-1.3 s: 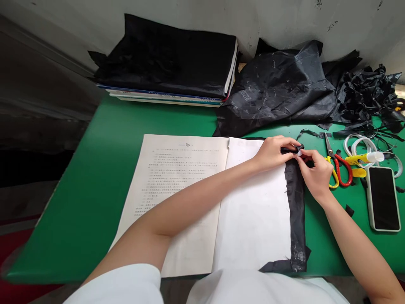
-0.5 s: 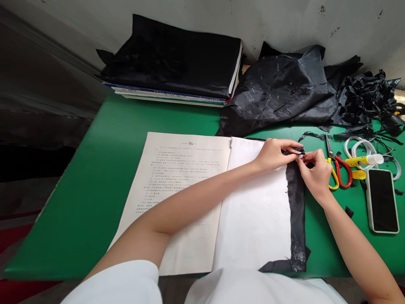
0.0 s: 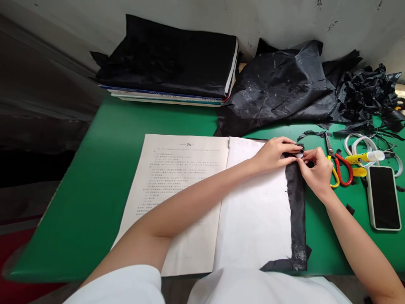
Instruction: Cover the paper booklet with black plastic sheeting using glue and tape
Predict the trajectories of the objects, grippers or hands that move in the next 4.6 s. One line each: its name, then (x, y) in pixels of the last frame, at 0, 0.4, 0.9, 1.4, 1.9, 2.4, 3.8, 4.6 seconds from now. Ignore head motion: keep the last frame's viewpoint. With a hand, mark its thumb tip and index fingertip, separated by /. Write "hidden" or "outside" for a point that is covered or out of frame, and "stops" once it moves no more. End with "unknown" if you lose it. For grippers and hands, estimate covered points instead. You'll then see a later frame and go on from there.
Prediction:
small white glue cap: (299, 155) (298, 154) (300, 154) (300, 154) (300, 153) (301, 154) (310, 152) (313, 153)
left hand: (296, 158)/(303, 149) (294, 157)/(302, 149) (294, 154)/(302, 145) (293, 159)/(303, 149) (291, 157)/(301, 148) (291, 156)/(303, 147) (294, 156)/(303, 149) (291, 152)/(301, 150)
right hand: (299, 157)/(308, 161) (298, 157)/(307, 163) (299, 156)/(307, 162) (300, 156)/(307, 163) (300, 156)/(307, 164) (300, 156)/(307, 164) (307, 153)/(315, 159) (312, 153)/(314, 153)

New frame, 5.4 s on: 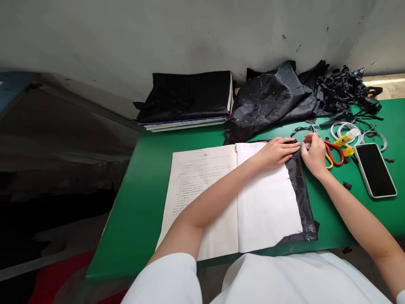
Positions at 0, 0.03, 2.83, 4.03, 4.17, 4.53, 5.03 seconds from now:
small black plastic sheet: hidden hidden (199, 205) (199, 205) (212, 204) (197, 202) (261, 177)
left hand: (292, 156)/(301, 149) (292, 156)/(301, 149) (317, 174)/(312, 168) (254, 185)/(251, 173) (232, 198)/(224, 191) (198, 190)/(180, 202) (257, 174)/(257, 175)
right hand: (304, 144)/(304, 140) (304, 144)/(303, 140) (306, 156)/(295, 150) (311, 148)/(311, 142) (314, 146)/(314, 139) (328, 154)/(336, 145) (326, 154)/(333, 152)

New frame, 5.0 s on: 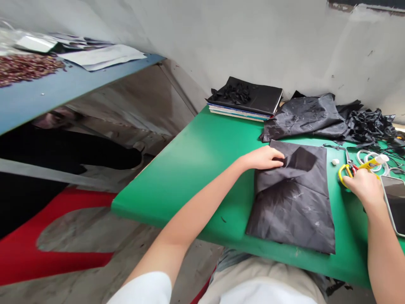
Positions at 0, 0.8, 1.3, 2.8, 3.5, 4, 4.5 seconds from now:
small black plastic sheet: (288, 167) (289, 185) (292, 178) (295, 174) (300, 168) (298, 161) (296, 159)
red and yellow scissors: (351, 169) (325, 173) (331, 172) (338, 168) (343, 168) (342, 165) (296, 172)
left hand: (285, 164)/(282, 167) (289, 174)/(289, 176) (267, 165)/(259, 164) (268, 162)/(260, 161) (269, 173)/(262, 167) (270, 151)/(266, 153) (271, 161)/(265, 161)
right hand: (346, 176)/(353, 177) (315, 175)/(326, 177) (324, 173)/(335, 176) (327, 168)/(340, 171) (331, 165)/(345, 170) (330, 161)/(345, 171) (288, 173)/(294, 190)

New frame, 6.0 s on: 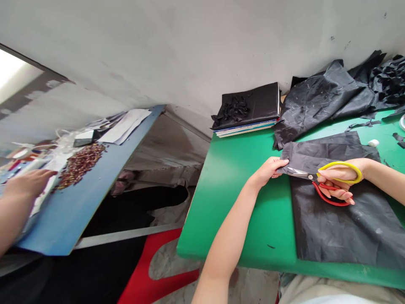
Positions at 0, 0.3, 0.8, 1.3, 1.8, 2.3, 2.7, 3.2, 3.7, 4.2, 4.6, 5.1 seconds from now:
red and yellow scissors: (323, 179) (323, 180) (324, 181) (324, 182) (324, 182) (319, 182) (319, 181) (319, 182) (318, 182) (315, 183) stops
left hand: (292, 161)/(278, 169) (292, 162)/(277, 170) (292, 164)/(277, 171) (292, 164)/(277, 171) (293, 164)/(280, 172) (293, 164)/(280, 172) (294, 164)/(281, 173) (294, 164)/(280, 173) (294, 164)/(281, 171) (294, 163)/(281, 172) (294, 165)/(284, 177) (293, 165)/(283, 178)
right hand: (315, 175)/(330, 196) (316, 177)/(330, 198) (316, 181)/(335, 196) (314, 183)/(340, 193) (315, 181)/(336, 195) (314, 178)/(330, 198) (312, 178)/(328, 197) (311, 183)/(337, 193) (310, 176)/(324, 197) (304, 180)/(324, 198) stops

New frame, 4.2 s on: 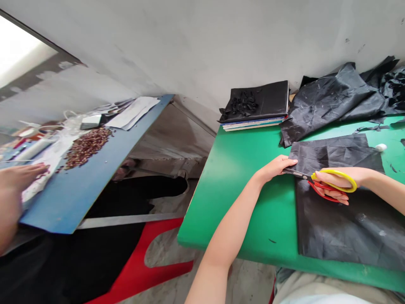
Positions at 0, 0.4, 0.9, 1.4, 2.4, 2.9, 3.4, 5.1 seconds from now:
small black plastic sheet: (334, 157) (334, 157) (334, 158) (334, 158) (335, 157) (335, 157) (333, 160) (333, 168)
red and yellow scissors: (321, 181) (320, 181) (320, 181) (320, 182) (320, 181) (320, 182) (330, 200) (394, 154)
left hand: (301, 161)/(287, 169) (300, 162)/(289, 173) (299, 163)/(288, 175) (299, 164)/(288, 177) (300, 165)/(296, 180) (301, 166)/(293, 180) (298, 161)/(291, 171) (299, 164)/(294, 163)
right hand: (311, 177)/(329, 197) (311, 180)/(328, 197) (312, 180)/(328, 197) (311, 181)/(335, 197) (310, 180)/(327, 196) (310, 184)/(331, 197) (322, 214)/(340, 200) (377, 156)/(392, 159)

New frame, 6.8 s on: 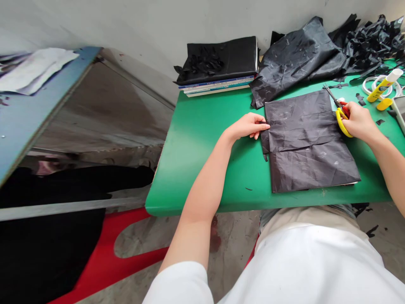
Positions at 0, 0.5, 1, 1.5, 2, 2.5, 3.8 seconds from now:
small black plastic sheet: (300, 131) (299, 132) (296, 138) (298, 139) (299, 136) (287, 129) (290, 136)
red and yellow scissors: (340, 111) (344, 109) (329, 119) (327, 121) (337, 116) (358, 118) (358, 120)
left hand: (270, 128)/(260, 129) (269, 125)/(260, 128) (277, 127)/(272, 132) (279, 130)/(274, 131) (276, 124)/(273, 129) (250, 103)/(247, 112) (293, 123)/(292, 112)
right hand: (339, 119)/(343, 116) (340, 119)/(347, 115) (331, 127)/(327, 121) (329, 128)/(324, 118) (336, 122)/(343, 116) (352, 124)/(363, 121) (317, 127)/(316, 129)

